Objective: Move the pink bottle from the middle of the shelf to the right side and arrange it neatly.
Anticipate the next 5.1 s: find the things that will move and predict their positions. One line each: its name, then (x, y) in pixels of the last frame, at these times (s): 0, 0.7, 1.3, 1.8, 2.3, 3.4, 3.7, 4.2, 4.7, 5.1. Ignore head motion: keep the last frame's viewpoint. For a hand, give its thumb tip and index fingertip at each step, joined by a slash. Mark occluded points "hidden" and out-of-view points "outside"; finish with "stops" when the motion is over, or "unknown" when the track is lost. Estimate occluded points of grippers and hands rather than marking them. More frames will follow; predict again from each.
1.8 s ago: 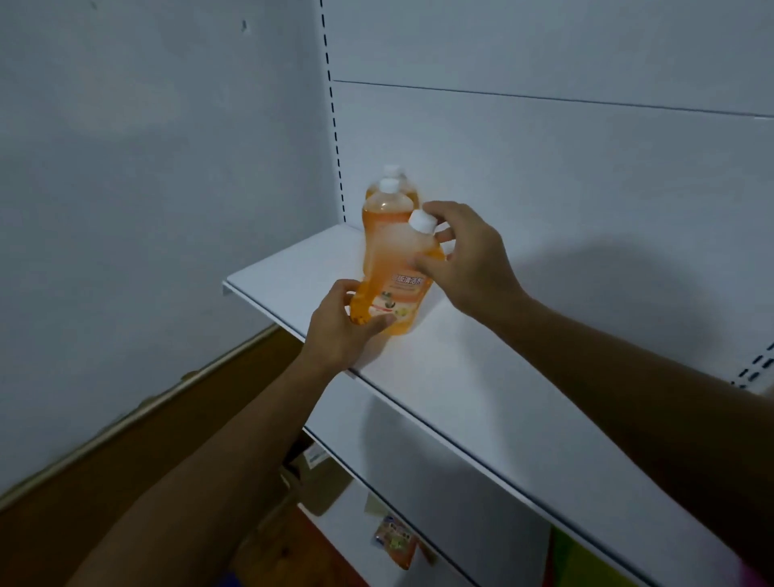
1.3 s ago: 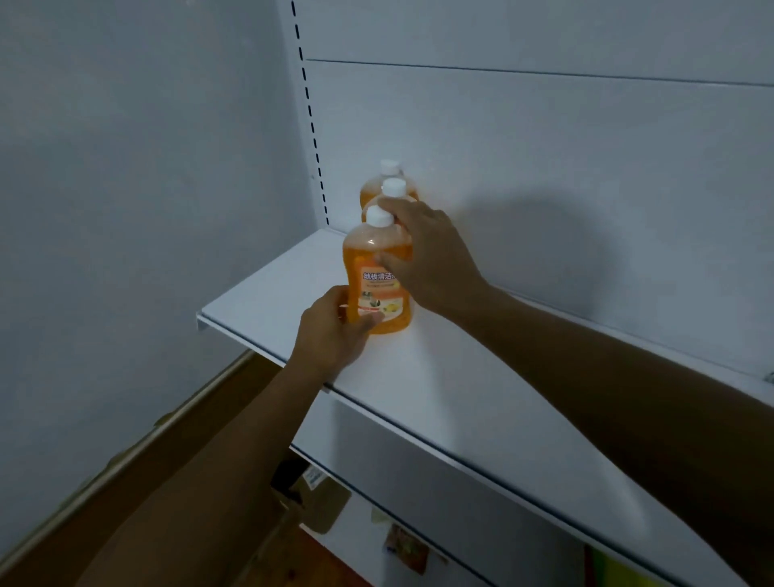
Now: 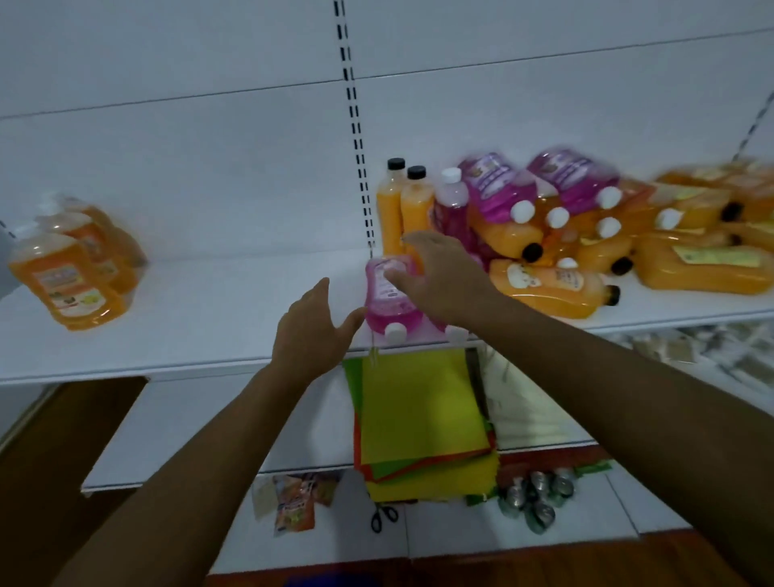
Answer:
pink bottle with white cap: (498, 188) (498, 188) (492, 190) (492, 192) (541, 168) outside outside outside outside outside
left hand: (364, 307)/(324, 278) (489, 256)/(457, 228) (527, 219)/(490, 183) (504, 218)/(485, 185) (532, 192)/(524, 155) outside outside outside outside outside
right hand: (386, 269)/(404, 234) (518, 232)/(542, 190) (490, 150)/(500, 134) (480, 162)/(485, 137) (527, 128)/(537, 101) outside outside outside outside outside

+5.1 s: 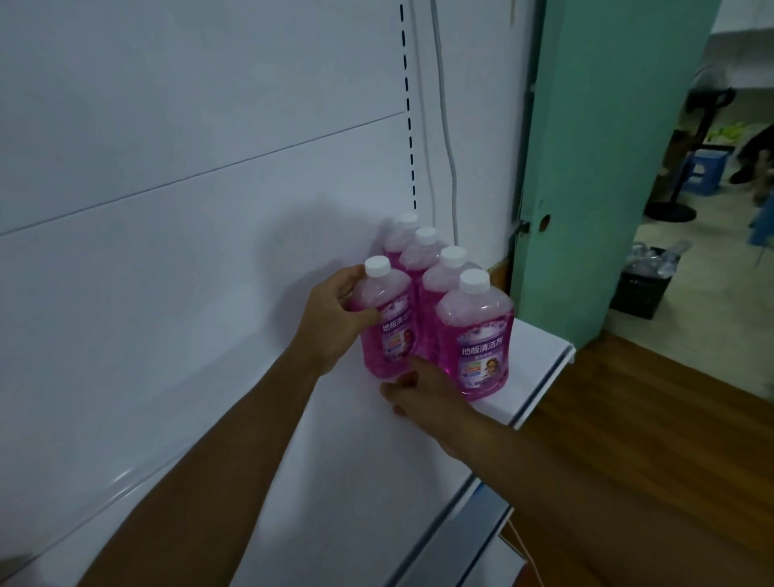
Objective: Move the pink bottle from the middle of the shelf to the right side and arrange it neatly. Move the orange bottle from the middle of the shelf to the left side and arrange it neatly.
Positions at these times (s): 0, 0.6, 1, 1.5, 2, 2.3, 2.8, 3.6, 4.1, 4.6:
left hand: (382, 318)/(375, 273) (318, 339)/(304, 297) (128, 481)/(97, 422) outside outside outside outside unknown
right hand: (375, 385)/(381, 366) (302, 412)/(326, 360) (158, 539)/(193, 432) outside outside outside outside unknown

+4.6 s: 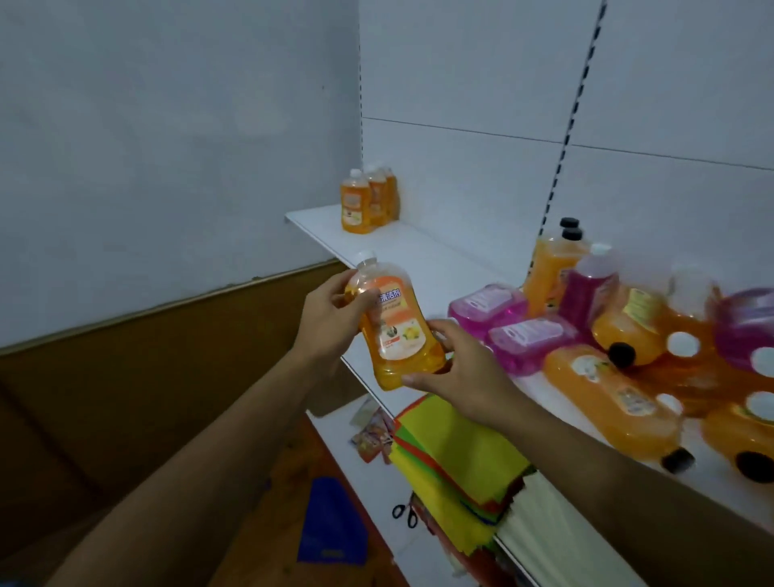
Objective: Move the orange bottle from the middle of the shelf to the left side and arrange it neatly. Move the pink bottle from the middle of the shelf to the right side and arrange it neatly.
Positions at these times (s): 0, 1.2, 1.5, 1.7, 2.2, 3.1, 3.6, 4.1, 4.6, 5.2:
orange bottle with white cap: (394, 324) (355, 221) (353, 218) (353, 218) (351, 216) (351, 216) (351, 216) (351, 216) (351, 216) hidden
pink bottle with white cap: (486, 307) hidden hidden hidden hidden (474, 302) (474, 303) (462, 288) (472, 233) outside
left hand: (374, 285)/(367, 269) (341, 198)/(340, 182) (340, 195)/(339, 181) (340, 194)/(338, 183) (341, 226)/(336, 219) (483, 300)/(494, 280) (483, 304)/(492, 286) (468, 279)/(475, 282) (473, 245)/(495, 225) outside
right hand: (400, 375)/(417, 321) (340, 231)/(356, 220) (338, 226)/(355, 214) (340, 227)/(356, 215) (370, 229)/(389, 224) (507, 288)/(536, 284) (495, 305)/(503, 298) (465, 312)/(489, 275) (491, 222)/(504, 241) outside

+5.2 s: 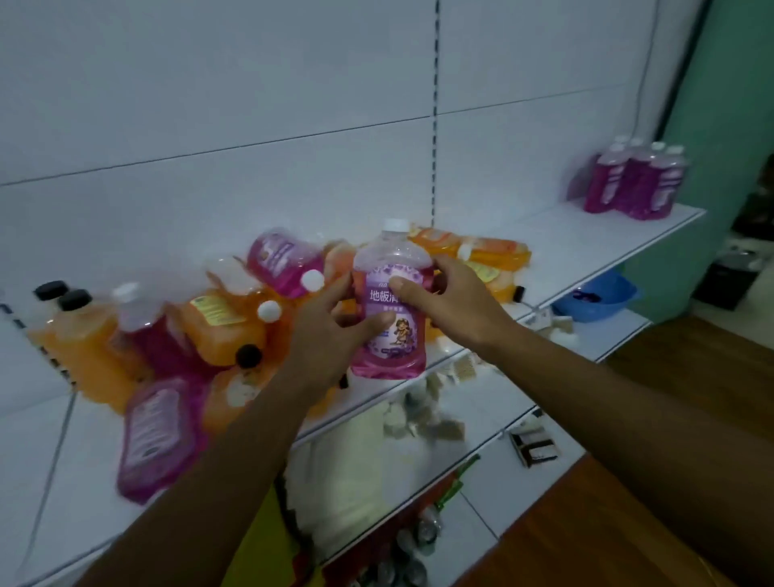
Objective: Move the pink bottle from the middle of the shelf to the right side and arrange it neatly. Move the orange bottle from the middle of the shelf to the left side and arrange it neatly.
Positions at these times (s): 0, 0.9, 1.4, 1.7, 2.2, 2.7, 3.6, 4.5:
pink bottle with white cap: (392, 303) (653, 193) (645, 179) (638, 170) (621, 169) (621, 171) hidden hidden
orange bottle with white cap: hidden (481, 261) (481, 261) (481, 261) (481, 261) (481, 261) (493, 258) (524, 224)
left hand: (396, 312)/(379, 274) (648, 209)/(628, 193) (635, 200)/(615, 187) (625, 193)/(603, 183) (608, 190)/(586, 180) (570, 193)/(546, 184) (511, 273)/(491, 234) (553, 221)/(521, 205)
right hand: (390, 277)/(401, 264) (650, 189)/(659, 179) (635, 185)/(639, 173) (630, 193)/(637, 175) (611, 210)/(607, 192) (567, 218)/(559, 205) (526, 261)/(499, 238) (535, 191)/(515, 186)

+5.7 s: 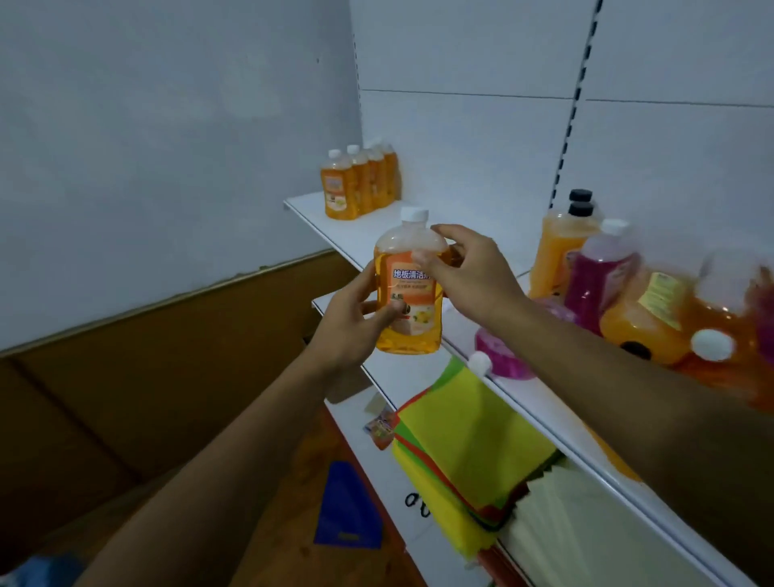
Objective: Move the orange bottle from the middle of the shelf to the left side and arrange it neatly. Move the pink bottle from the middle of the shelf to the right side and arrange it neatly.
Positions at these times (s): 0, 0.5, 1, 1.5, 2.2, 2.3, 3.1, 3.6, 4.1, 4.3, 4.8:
orange bottle with white cap: (410, 286) (368, 219) (370, 197) (366, 190) stops
pink bottle with white cap: (514, 349) (514, 349) (514, 349) (514, 349) (514, 349) (514, 349) (514, 349) (513, 337) (485, 294) (472, 273) (479, 268)
left hand: (404, 297)/(398, 265) (366, 227)/(359, 203) (364, 206)/(360, 186) (362, 200)/(355, 181) (366, 221)/(358, 217) (385, 228)/(382, 223) (515, 303)/(528, 285) (498, 324)/(543, 302) (472, 308)/(504, 282) (473, 292)/(490, 274) (488, 277)/(508, 257)
right hand: (414, 246)/(428, 224) (363, 189)/(376, 175) (362, 179)/(376, 168) (357, 174)/(372, 162) (379, 190)/(402, 183) (390, 192)/(413, 186) (536, 270)/(566, 258) (505, 374)/(532, 305) (480, 304)/(511, 270) (478, 260)/(503, 252) (496, 266)/(529, 249)

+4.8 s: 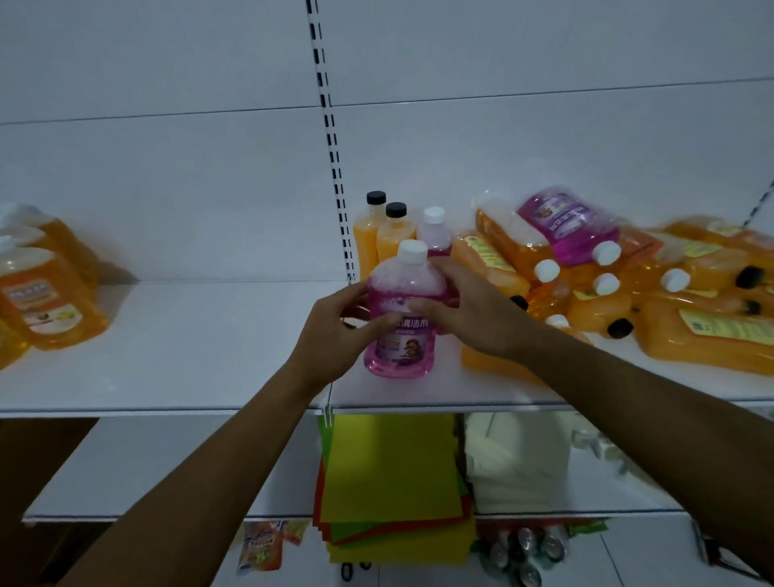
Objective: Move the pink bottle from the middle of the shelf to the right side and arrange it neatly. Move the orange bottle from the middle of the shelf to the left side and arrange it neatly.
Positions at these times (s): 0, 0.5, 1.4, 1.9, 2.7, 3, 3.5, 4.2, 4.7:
pink bottle with white cap: (403, 312) (631, 304) outside outside outside outside hidden hidden hidden
left hand: (404, 315)/(389, 283) (622, 338)/(614, 297) outside outside outside outside outside outside outside/(772, 225)
right hand: (407, 300)/(409, 266) (651, 272)/(656, 257) outside outside outside outside outside outside/(769, 237) outside

